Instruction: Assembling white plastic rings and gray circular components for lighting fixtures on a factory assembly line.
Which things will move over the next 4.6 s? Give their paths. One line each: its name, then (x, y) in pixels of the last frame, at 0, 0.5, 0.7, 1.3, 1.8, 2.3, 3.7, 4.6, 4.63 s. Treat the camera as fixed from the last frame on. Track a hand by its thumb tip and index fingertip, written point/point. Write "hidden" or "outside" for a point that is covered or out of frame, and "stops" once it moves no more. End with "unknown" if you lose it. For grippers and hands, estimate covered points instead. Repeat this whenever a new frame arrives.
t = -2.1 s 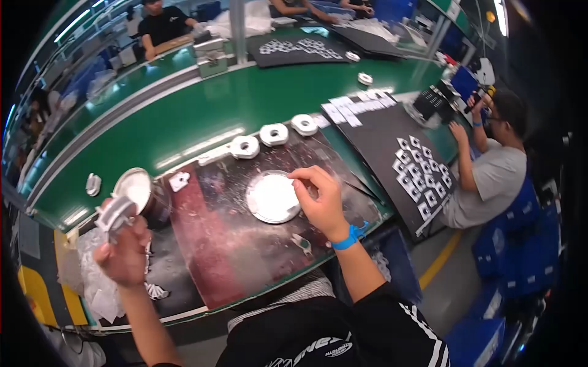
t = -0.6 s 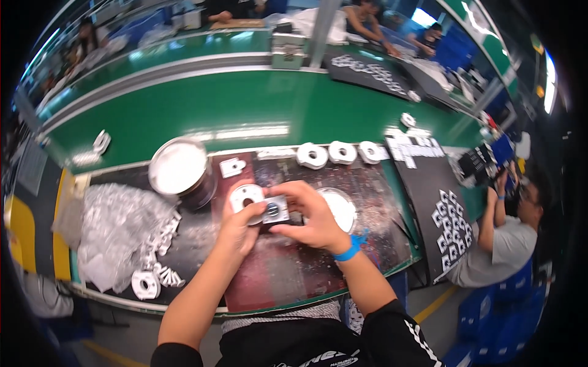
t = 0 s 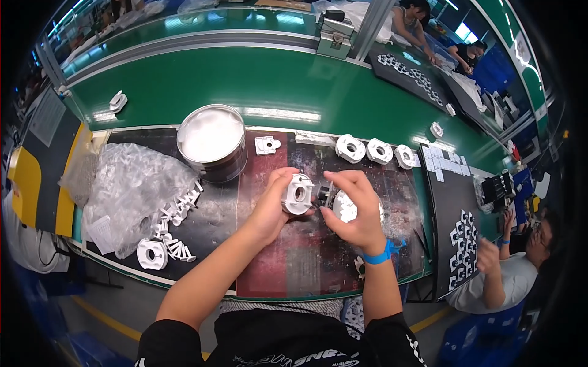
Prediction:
white plastic ring housing: (298, 194) (302, 197) (303, 195) (303, 195) (304, 195) (304, 195) (306, 193) (295, 171) (296, 171)
gray square plate with lens: (326, 195) (312, 203) (312, 199) (311, 197) (312, 199) (313, 200) (310, 195) (296, 171) (298, 170)
left hand: (286, 171)/(297, 172) (299, 181)/(305, 176) (315, 194)/(306, 177) (313, 195)/(305, 177) unknown
right hand: (330, 210)/(330, 174) (315, 217)/(329, 174) (316, 213)/(333, 172) (314, 215)/(332, 175) (317, 215)/(333, 178) (317, 216)/(332, 181) (317, 211)/(332, 179) (206, 200)/(206, 198) (206, 202)/(206, 199)

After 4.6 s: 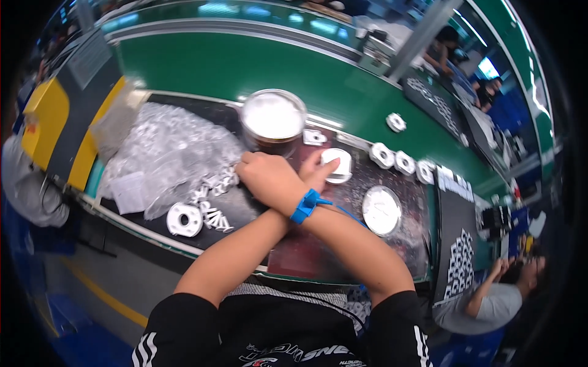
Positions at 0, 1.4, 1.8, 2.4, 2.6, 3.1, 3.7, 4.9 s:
white plastic ring housing: (335, 165) (362, 170) (359, 169) (359, 188) (358, 191) (357, 191) (359, 198) (434, 150)
gray square plate with lens: (337, 165) (379, 172) (378, 166) (383, 169) (383, 170) (380, 171) (381, 179) (400, 144)
white plastic pin: hidden (397, 199) (391, 178) (380, 168) (377, 168) (375, 169) (376, 180) (446, 143)
left hand: (336, 160)/(334, 153) (338, 163)/(333, 154) (339, 167)/(334, 157) (361, 192)/(354, 175) (360, 193)/(353, 177) (360, 192)/(353, 178) (361, 197)/(356, 185) (352, 134)/(338, 124)
right hand: (251, 177)/(251, 175) (388, 198)/(390, 197) (388, 187)/(395, 170) (377, 176)/(379, 163) (376, 176)/(377, 164) (372, 177)/(373, 165) (372, 189)/(377, 177) (399, 180)/(406, 166)

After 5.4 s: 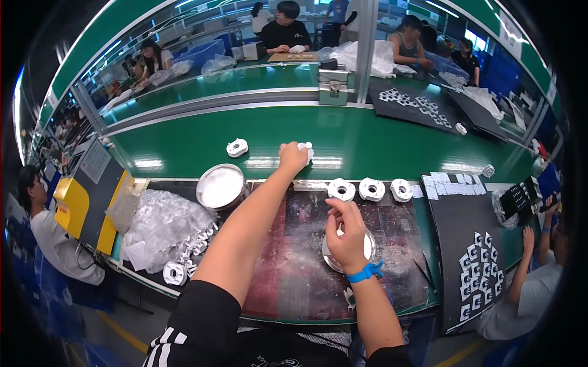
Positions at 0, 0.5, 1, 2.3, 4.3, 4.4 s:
white plastic ring housing: (304, 155) (158, 170) stops
white plastic ring housing: (237, 148) (237, 148) (225, 120) (298, 236) (267, 218) (268, 219)
gray square plate with lens: (220, 177) (157, 168) stops
gray square plate with lens: hidden hidden hidden (468, 287) (307, 235) (307, 236)
white plastic pin: (308, 145) (159, 165) stops
left hand: (306, 147)/(297, 146) (243, 137)/(235, 124) (232, 138)/(226, 117) (289, 222)/(303, 219) (295, 230)/(278, 206) (297, 231)/(280, 207)
right hand: (334, 218)/(330, 203) (340, 217)/(335, 203) (338, 218)/(332, 204) (465, 283)/(473, 278) (314, 231)/(313, 217) (315, 231)/(315, 216)

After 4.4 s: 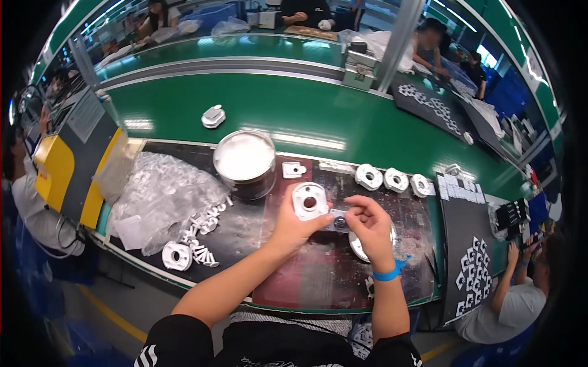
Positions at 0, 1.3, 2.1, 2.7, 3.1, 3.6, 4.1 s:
white plastic ring housing: (310, 201) (326, 212) (327, 214) (328, 213) (333, 211) (330, 213) (323, 195)
gray square plate with lens: (338, 221) (336, 215) (331, 218) (332, 217) (332, 216) (330, 215) (322, 195)
left hand: (329, 215)/(310, 187) (337, 220)/(330, 199) (330, 211)/(332, 202) (333, 212)/(334, 202) (339, 218)/(335, 196) (335, 215)/(334, 200) (321, 193)/(319, 181)
right hand: (347, 217)/(348, 201) (337, 229)/(348, 193) (336, 230)/(346, 199) (333, 229)/(344, 202) (341, 216)/(346, 196) (346, 214)/(344, 196) (240, 233)/(232, 223)

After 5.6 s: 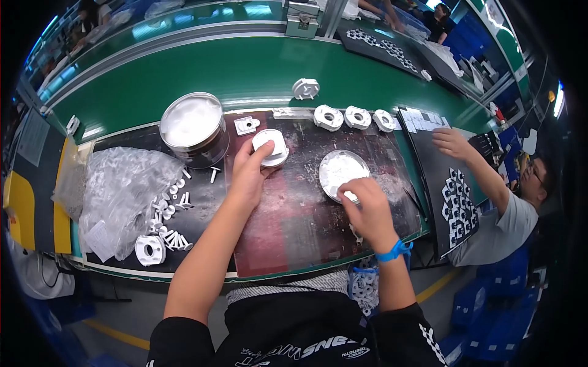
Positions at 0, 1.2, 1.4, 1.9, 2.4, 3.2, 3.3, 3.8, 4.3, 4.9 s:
white plastic ring housing: (270, 148) (294, 162) (299, 169) (295, 168) (296, 169) (287, 131) (308, 109) (303, 74) (278, 78) (278, 78)
white plastic ring housing: (306, 89) (306, 89) (306, 89) (306, 89) (306, 89) (306, 89) (306, 89) (306, 89) (166, 95) (359, 150)
gray square plate with lens: (271, 148) (288, 154) (286, 160) (273, 161) (277, 163) (286, 131) (298, 113) (288, 94) (278, 75) (278, 75)
white plastic pin: (350, 195) (337, 147) (319, 136) (306, 137) (309, 138) (288, 110) (313, 90) (305, 62) (280, 64) (280, 64)
left hand: (270, 142)/(270, 135) (299, 163)/(301, 147) (306, 169)/(308, 151) (307, 166)/(309, 152) (306, 166)/(311, 155) (283, 135)/(273, 126) (287, 118)/(277, 109) (281, 82)/(265, 84) (161, 112)/(164, 96) (315, 152)/(311, 127)
right hand: (344, 197)/(346, 192) (342, 158)/(343, 140) (327, 147)/(329, 132) (320, 144)/(322, 131) (319, 149)/(323, 135) (352, 144)/(348, 135) (354, 146)/(350, 136) (347, 153)/(343, 148) (347, 148)/(341, 145) (349, 161)/(335, 135)

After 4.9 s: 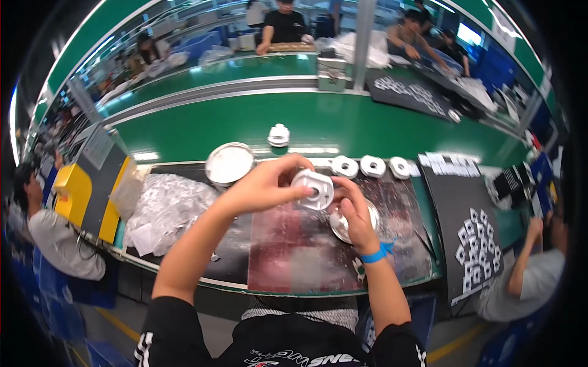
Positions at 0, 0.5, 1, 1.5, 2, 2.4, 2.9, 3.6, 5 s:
white plastic ring housing: (312, 190) (334, 222) (329, 215) (311, 206) (268, 188) (269, 190) (288, 196) (299, 194) (301, 205)
gray square plate with lens: hidden hidden (472, 272) (444, 238) (310, 209) (311, 208) (322, 207) (343, 199) (319, 213)
left hand: (309, 194)/(309, 174) (317, 210)/(329, 206) (302, 198)/(314, 201) (317, 220)/(313, 200) (305, 204)/(292, 185) (302, 203)/(295, 193) (298, 196)/(308, 195) (309, 205)/(313, 193) (318, 220)/(319, 195)
right hand: (341, 202)/(335, 181) (326, 248)/(329, 230) (468, 272)/(476, 269) (444, 246)/(452, 239) (315, 217)/(315, 199) (306, 224)/(315, 195) (323, 218)/(324, 193) (349, 207)/(343, 184) (321, 225)/(319, 203)

